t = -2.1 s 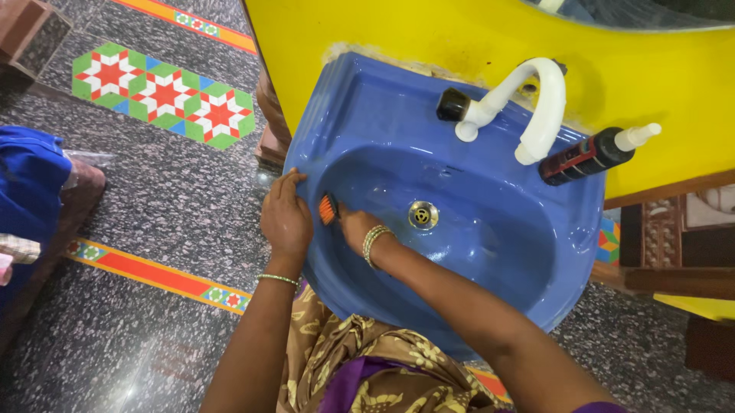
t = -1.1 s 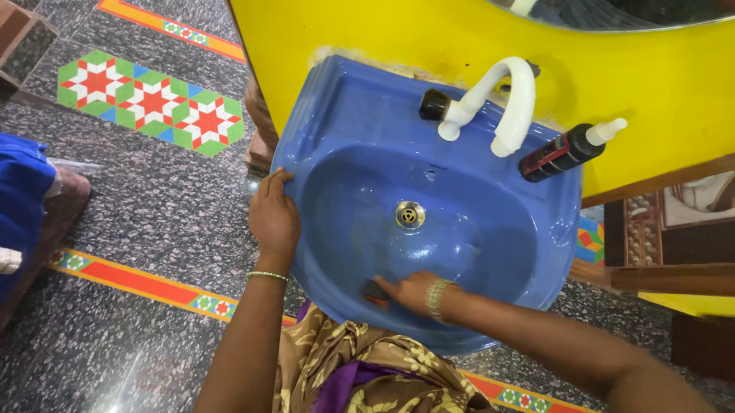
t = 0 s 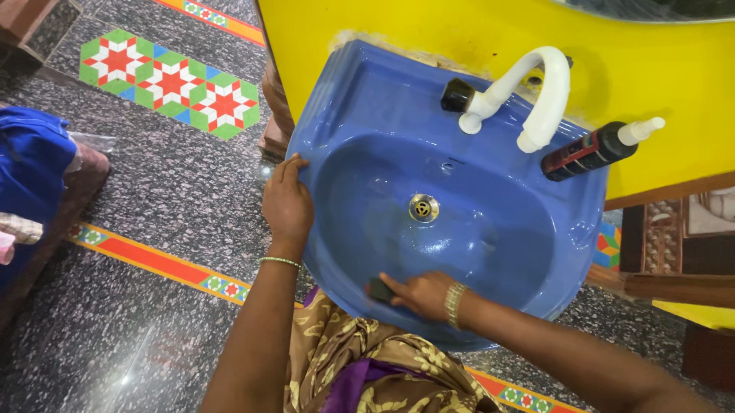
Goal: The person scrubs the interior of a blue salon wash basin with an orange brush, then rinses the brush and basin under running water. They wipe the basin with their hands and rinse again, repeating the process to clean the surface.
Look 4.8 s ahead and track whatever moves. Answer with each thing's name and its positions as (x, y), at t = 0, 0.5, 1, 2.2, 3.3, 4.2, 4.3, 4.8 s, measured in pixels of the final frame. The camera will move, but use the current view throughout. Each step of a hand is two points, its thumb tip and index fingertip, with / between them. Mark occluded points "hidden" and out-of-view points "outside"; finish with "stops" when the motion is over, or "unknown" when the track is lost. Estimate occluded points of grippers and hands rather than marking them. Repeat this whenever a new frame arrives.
orange-bristled brush with black handle: (382, 291) (340, 244) (341, 223) (355, 263) (299, 184) (319, 145) (327, 137) (393, 282)
left hand: (295, 182)/(302, 162) (295, 181)/(303, 162) (296, 184)/(303, 164) (283, 183)/(286, 167) (247, 176)/(290, 176) (231, 171)/(256, 166) (232, 172)/(257, 166) (274, 165)/(272, 159)
right hand: (391, 304)/(378, 274) (349, 254)/(340, 232) (350, 232)/(343, 210) (362, 269)/(359, 242) (327, 187)/(312, 166) (297, 184)/(298, 175) (299, 172)/(302, 161) (372, 292)/(358, 282)

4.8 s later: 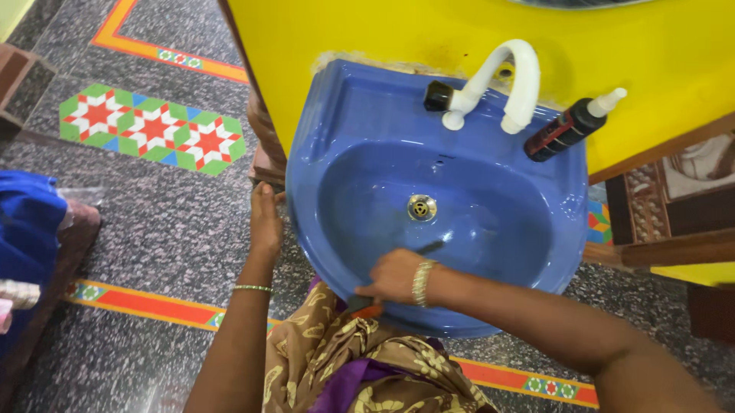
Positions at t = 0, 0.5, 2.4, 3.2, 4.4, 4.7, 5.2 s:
orange-bristled brush with black handle: (393, 281) (444, 237) (477, 181) stops
left hand: (263, 184)/(261, 180) (353, 145)/(329, 123) (351, 155)/(348, 143) (353, 167)/(348, 151) (378, 224)/(385, 214) (388, 235)/(398, 224) (389, 237)/(403, 223)
right hand: (375, 295)/(360, 288) (439, 251)/(438, 231) (336, 206)/(335, 201) (450, 208)/(443, 213) (383, 256)/(379, 252) (478, 271)/(487, 237) (415, 276)/(419, 267)

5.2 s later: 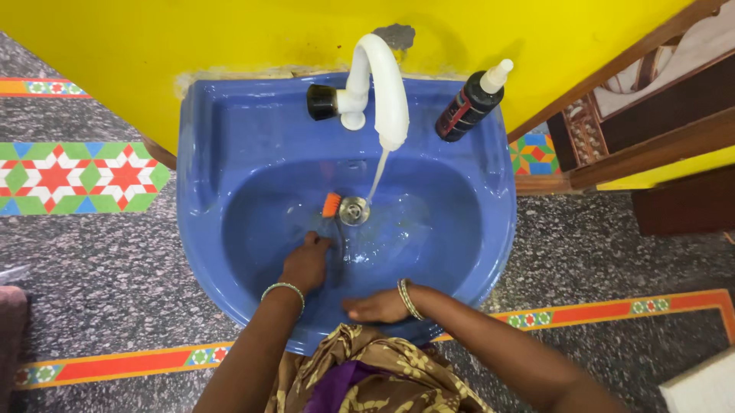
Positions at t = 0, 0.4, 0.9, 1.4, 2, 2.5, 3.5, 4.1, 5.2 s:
left hand: (318, 264)/(330, 244) (319, 264)/(328, 245) (318, 268)/(327, 247) (318, 270)/(326, 248) (316, 265)/(324, 244) (314, 266)/(322, 246) (314, 266)/(320, 247) (313, 264)/(321, 245) (308, 235)/(295, 191)
right hand: (347, 303)/(354, 287) (375, 169)/(373, 174) (379, 157)/(380, 162) (357, 160)/(349, 161) (399, 198)/(392, 198) (388, 150)/(385, 153) (447, 263)/(446, 237) (402, 228)/(406, 202) (353, 154)/(351, 159)

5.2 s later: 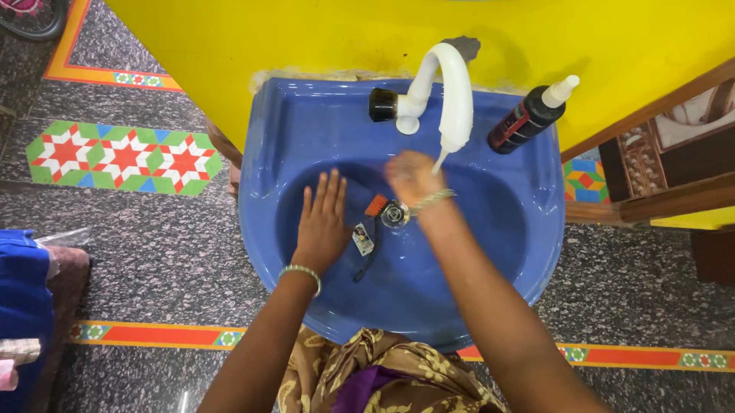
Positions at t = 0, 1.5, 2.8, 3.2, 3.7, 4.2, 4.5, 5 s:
left hand: (350, 225)/(341, 181) (272, 187)/(249, 181) (301, 200)/(252, 169) (306, 181)/(302, 133) (291, 249)/(249, 222) (322, 172)/(288, 118) (346, 161)/(311, 104) (331, 165)/(308, 130)
right hand: (400, 151)/(397, 155) (395, 188)/(381, 188) (394, 161)/(387, 162) (398, 161)/(385, 161) (419, 162)/(418, 167) (422, 166)/(423, 168) (420, 161)/(417, 166) (383, 152)/(369, 150)

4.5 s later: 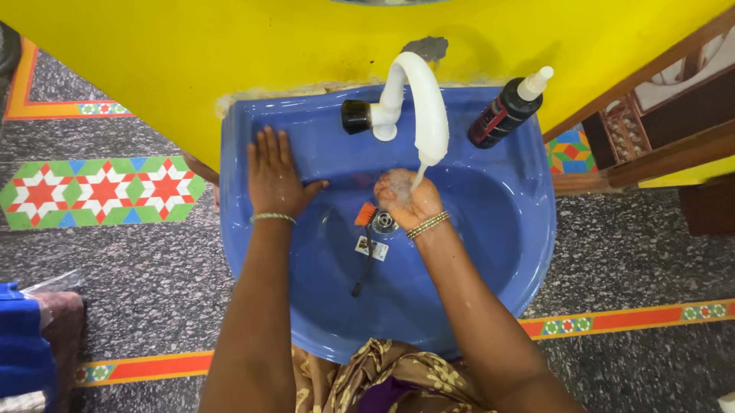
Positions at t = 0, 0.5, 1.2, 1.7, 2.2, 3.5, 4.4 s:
left hand: (324, 183)/(278, 130) (309, 189)/(279, 158) (358, 94)/(350, 99) (356, 94)/(349, 101) (364, 132)/(354, 100) (278, 253)/(262, 217) (249, 127)/(219, 116)
right hand: (399, 172)/(398, 178) (360, 169)/(346, 169) (403, 170)/(404, 172) (401, 166)/(400, 172) (410, 160)/(403, 166) (435, 212)/(419, 211) (419, 227)/(406, 229)

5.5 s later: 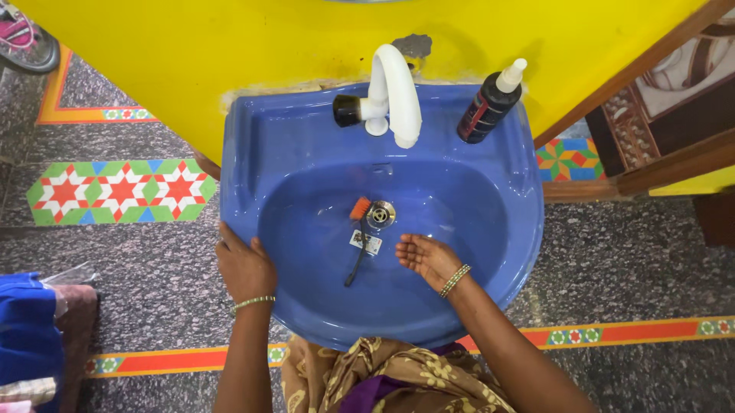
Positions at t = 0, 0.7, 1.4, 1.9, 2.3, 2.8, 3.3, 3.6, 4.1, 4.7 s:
left hand: (259, 239)/(219, 224) (375, 326)/(367, 319) (311, 301)/(311, 290) (403, 318)/(396, 308) (336, 309)/(333, 299) (336, 314)/(324, 308) (332, 320)/(320, 315) (333, 318)/(323, 314) (305, 288)/(327, 282) (305, 309)/(306, 305)
right hand: (416, 238)/(405, 240) (423, 249)/(412, 251) (500, 291)/(490, 261) (407, 340)/(410, 309) (487, 283)/(499, 243) (502, 272)/(536, 249) (523, 238)/(543, 221) (487, 262)/(490, 235) (306, 342)/(324, 321) (455, 322)/(449, 303)

